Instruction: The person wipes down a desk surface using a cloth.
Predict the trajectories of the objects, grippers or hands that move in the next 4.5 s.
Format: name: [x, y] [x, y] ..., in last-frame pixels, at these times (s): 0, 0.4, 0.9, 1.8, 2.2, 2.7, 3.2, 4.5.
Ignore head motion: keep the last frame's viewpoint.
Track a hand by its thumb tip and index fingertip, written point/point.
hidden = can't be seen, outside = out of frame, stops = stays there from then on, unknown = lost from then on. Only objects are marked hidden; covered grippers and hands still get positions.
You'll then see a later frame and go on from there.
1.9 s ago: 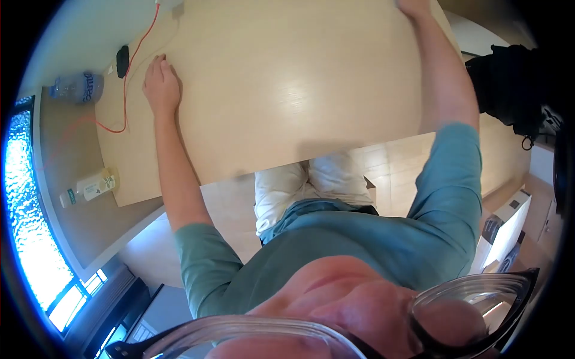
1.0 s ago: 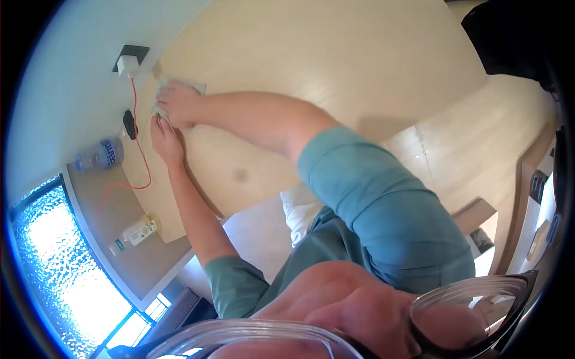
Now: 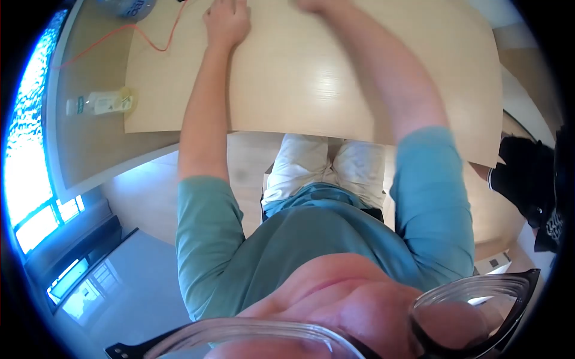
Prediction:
light blue-gray cloth: hidden hidden [487, 59] [486, 48] [406, 49] [312, 58] [468, 111] [496, 128]

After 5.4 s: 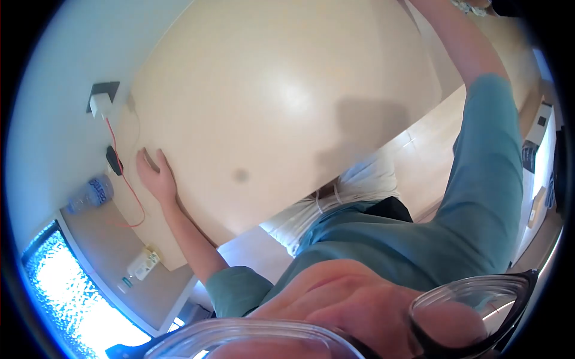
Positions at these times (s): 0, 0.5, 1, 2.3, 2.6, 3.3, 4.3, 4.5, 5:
light blue-gray cloth: hidden hidden hidden hidden hidden [454, 60] [407, 130] [363, 145] [378, 148]

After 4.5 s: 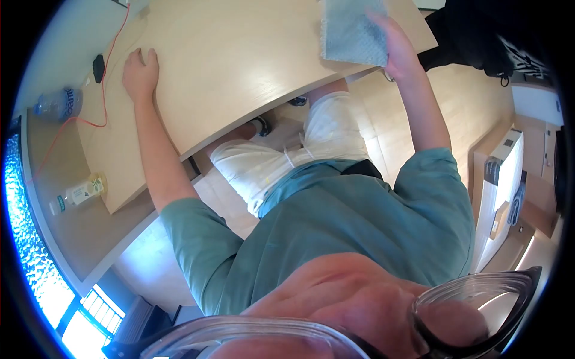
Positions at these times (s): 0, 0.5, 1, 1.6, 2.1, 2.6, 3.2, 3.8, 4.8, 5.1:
light blue-gray cloth: [354, 31] outside [314, 29] [353, 10] outside outside outside outside outside outside
right hand: [378, 10]/[360, 7] [365, 9]/outside [333, 15]/outside outside outside outside outside outside outside outside

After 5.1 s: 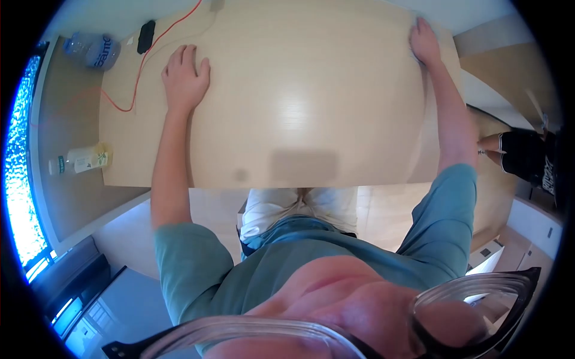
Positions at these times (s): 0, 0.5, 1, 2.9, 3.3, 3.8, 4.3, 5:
light blue-gray cloth: [420, 37] [225, 45] [442, 53] hidden [452, 80] [326, 33] [345, 19] [343, 57]
left hand: [206, 60]/[193, 46] [192, 58]/[191, 49] [200, 56]/[193, 48] unknown
right hand: [413, 28]/[418, 20] [217, 42]/[213, 26] [437, 43]/[441, 34] unknown

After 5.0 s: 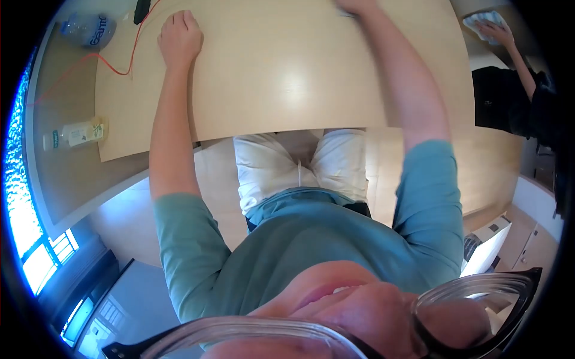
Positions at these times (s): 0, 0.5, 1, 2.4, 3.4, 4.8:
light blue-gray cloth: [347, 10] [306, 23] [452, 53] [262, 98] [471, 90] [459, 62]
right hand: outside [302, 3]/outside [443, 41]/[449, 32] [243, 104]/[239, 81] [469, 76]/[475, 68] [456, 63]/[456, 46]

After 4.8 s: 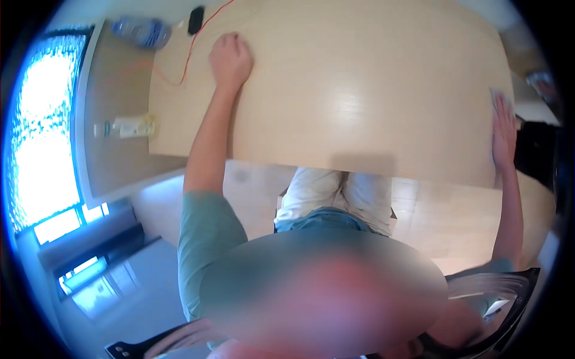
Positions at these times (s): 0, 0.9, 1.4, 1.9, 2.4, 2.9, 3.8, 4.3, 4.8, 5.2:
light blue-gray cloth: [499, 108] [289, 55] [267, 125] [260, 98] [252, 106] [402, 50] [287, 31] [426, 16] [476, 57] [504, 93]
left hand: [240, 37]/[236, 33] [233, 43]/[235, 39] [231, 39]/[236, 35] [244, 39]/[240, 38] [254, 40]/[240, 40] [237, 59]/[233, 47] [236, 56]/[233, 48] [241, 55]/[235, 46] unknown
right hand: [496, 109]/[497, 89] [268, 63]/[261, 43] [254, 143]/[237, 128] [233, 104]/[231, 88] [225, 111]/[220, 95] [390, 45]/[392, 28] [267, 33]/[269, 24] [418, 12]/[422, 7] unknown

